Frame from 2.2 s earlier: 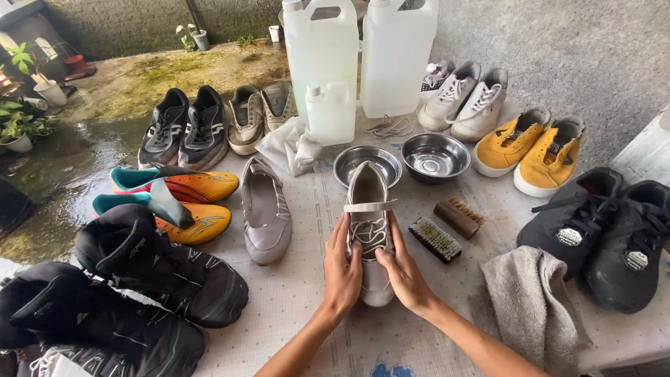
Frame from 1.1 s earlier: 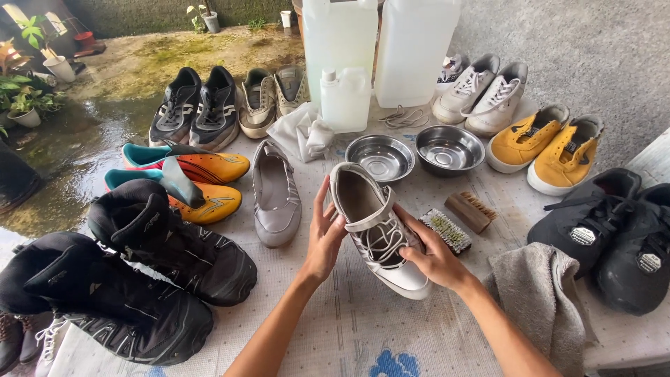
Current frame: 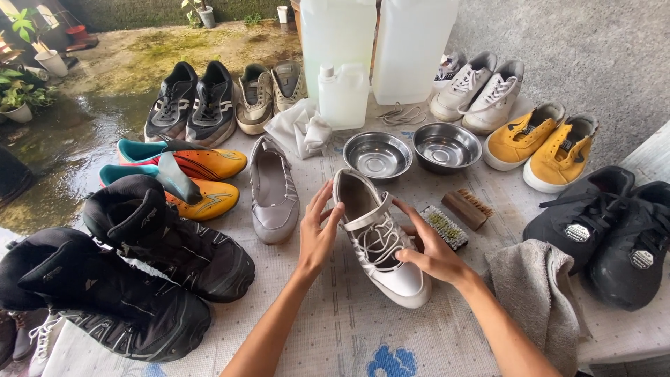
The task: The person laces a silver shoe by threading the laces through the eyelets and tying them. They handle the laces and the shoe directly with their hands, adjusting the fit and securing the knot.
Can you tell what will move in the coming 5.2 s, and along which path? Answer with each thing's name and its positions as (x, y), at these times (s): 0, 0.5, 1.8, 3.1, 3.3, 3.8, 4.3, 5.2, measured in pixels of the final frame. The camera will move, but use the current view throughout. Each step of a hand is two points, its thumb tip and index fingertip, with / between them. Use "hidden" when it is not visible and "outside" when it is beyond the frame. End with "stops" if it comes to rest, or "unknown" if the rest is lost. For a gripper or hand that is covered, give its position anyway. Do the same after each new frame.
silver shoe with strap and laces: (378, 238) (372, 249) (394, 246) (394, 246) (397, 248) (395, 244) (395, 251) (399, 272)
left hand: (344, 204)/(334, 179) (351, 210)/(360, 203) (360, 228)/(358, 224) (370, 233)/(368, 228) (369, 231)/(370, 226) (381, 252)/(375, 234) (379, 251)/(378, 242) (384, 263)/(384, 258)
right hand: (397, 252)/(391, 197) (379, 246)/(388, 210) (405, 229)/(392, 206) (366, 247)/(373, 237) (373, 247)/(375, 240) (382, 247)/(381, 243) (394, 237)/(395, 238) (389, 257)/(391, 241)

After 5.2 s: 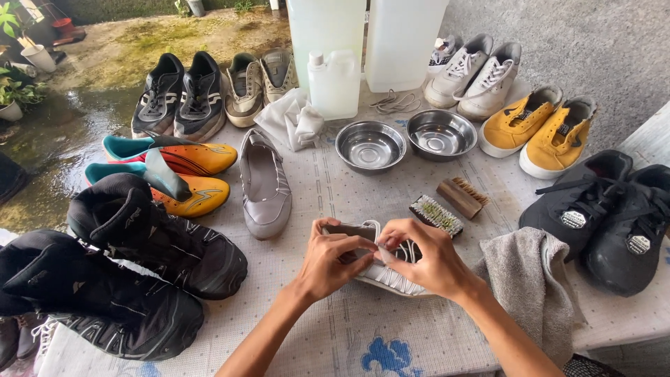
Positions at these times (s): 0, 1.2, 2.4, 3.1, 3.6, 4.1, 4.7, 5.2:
silver shoe with strap and laces: (389, 266) (381, 264) (368, 245) (364, 246) (367, 245) (375, 248) (380, 255) (375, 251)
left hand: (374, 257)/(374, 252) (358, 248)/(351, 235) (344, 219)/(339, 210) (352, 226)/(342, 231) (353, 220)/(348, 237) (351, 226)/(356, 237) (364, 244)/(331, 263) (349, 230)/(323, 250)
right hand: (379, 251)/(381, 235) (392, 218)/(394, 217) (424, 190)/(423, 192) (410, 196)/(405, 202) (393, 214)/(395, 215) (387, 225)/(386, 203) (391, 239)/(397, 228) (392, 233)/(394, 217)

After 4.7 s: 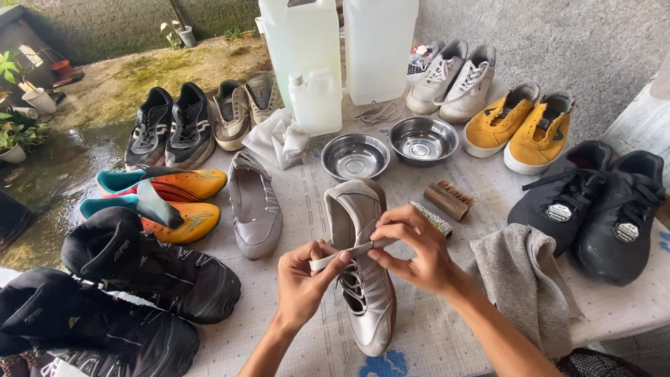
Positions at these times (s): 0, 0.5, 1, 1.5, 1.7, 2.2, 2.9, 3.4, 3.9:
silver shoe with strap and laces: (362, 267) (358, 263) (361, 261) (368, 264) (372, 262) (376, 259) (373, 259) (363, 259) (365, 263)
left hand: (347, 257)/(315, 279) (331, 245)/(307, 267) (317, 225)/(327, 210) (369, 218)/(363, 217) (368, 216)/(365, 212) (317, 194)/(321, 191) (268, 214)/(272, 223) (291, 204)/(308, 200) (343, 184)/(363, 172)
right hand: (371, 251)/(376, 238) (374, 243)/(374, 227) (377, 225)/(375, 218) (379, 221)/(381, 216) (384, 222)/(384, 216) (393, 227)/(388, 218) (395, 228)/(387, 217) (393, 223)/(388, 217) (359, 229)/(362, 209)

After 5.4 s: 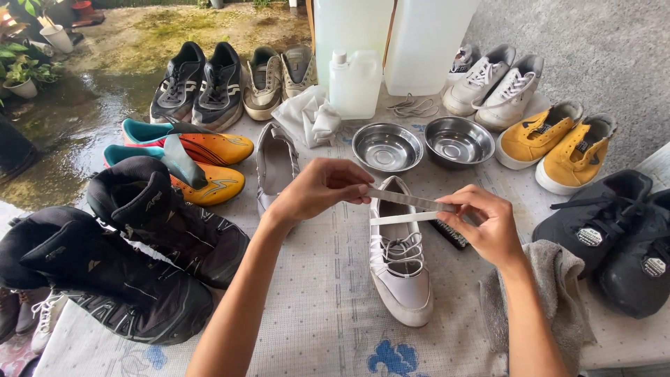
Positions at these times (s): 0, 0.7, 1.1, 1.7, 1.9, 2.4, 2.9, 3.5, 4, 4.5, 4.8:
left hand: (369, 192)/(375, 182) (360, 218)/(367, 212) (364, 224)/(372, 217) (370, 228)/(376, 218) (370, 228)/(374, 221) (369, 230)/(372, 220) (374, 226)/(382, 218) (383, 232)/(394, 215) (392, 223)/(391, 212) (390, 222)/(390, 221) (404, 226)/(412, 210)
right hand: (435, 215)/(439, 202) (433, 216)/(437, 204) (431, 217)/(436, 204) (428, 220)/(435, 205) (428, 218)/(433, 205) (427, 220)/(431, 207) (431, 219)/(435, 205) (431, 213)/(436, 210) (426, 216)/(435, 196) (408, 225)/(400, 222) (410, 226)/(403, 221)

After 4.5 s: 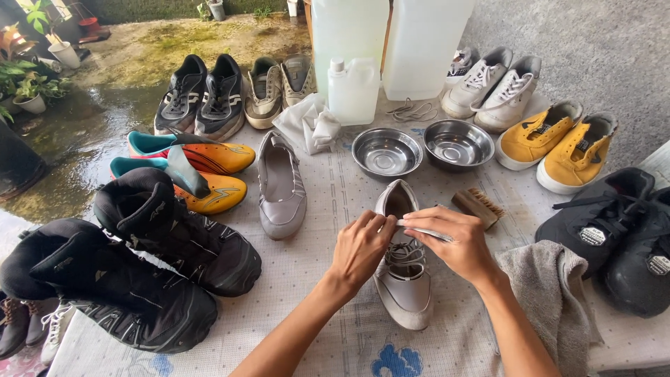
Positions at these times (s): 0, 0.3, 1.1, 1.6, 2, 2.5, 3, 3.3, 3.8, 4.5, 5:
left hand: (390, 226)/(390, 225) (404, 230)/(411, 214) (397, 226)/(403, 216) (390, 226)/(397, 217) (380, 214)/(382, 216) (384, 236)/(359, 197) (392, 243)/(391, 231) (406, 258)/(404, 236) (416, 226)/(420, 203) (424, 209)/(440, 194) (432, 224)/(430, 225)
right hand: (406, 229)/(399, 225) (409, 230)/(402, 225) (425, 223)/(426, 214) (425, 221)/(427, 216) (399, 238)/(396, 228) (417, 230)/(415, 231) (435, 210)/(433, 224) (445, 198)/(448, 226) (441, 199)/(440, 195) (442, 214)/(440, 204) (425, 231)/(423, 226)

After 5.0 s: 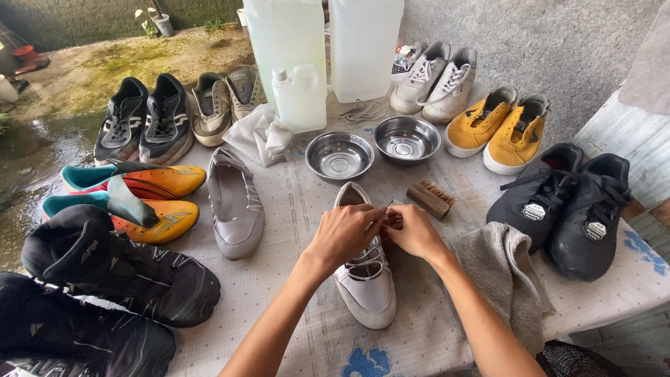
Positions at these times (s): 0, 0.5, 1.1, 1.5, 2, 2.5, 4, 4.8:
left hand: (381, 223)/(381, 224) (375, 227)/(371, 232) (368, 224)/(377, 214) (374, 233)/(382, 212) (327, 239)/(341, 211) (343, 237)/(342, 227) (327, 238)/(330, 225) (342, 229)/(342, 220)
right hand: (380, 229)/(377, 225) (380, 229)/(375, 225) (378, 226)/(377, 225) (385, 229)/(378, 218) (384, 219)/(378, 198) (388, 203)/(383, 207) (367, 246)/(370, 245) (385, 204)/(383, 194)

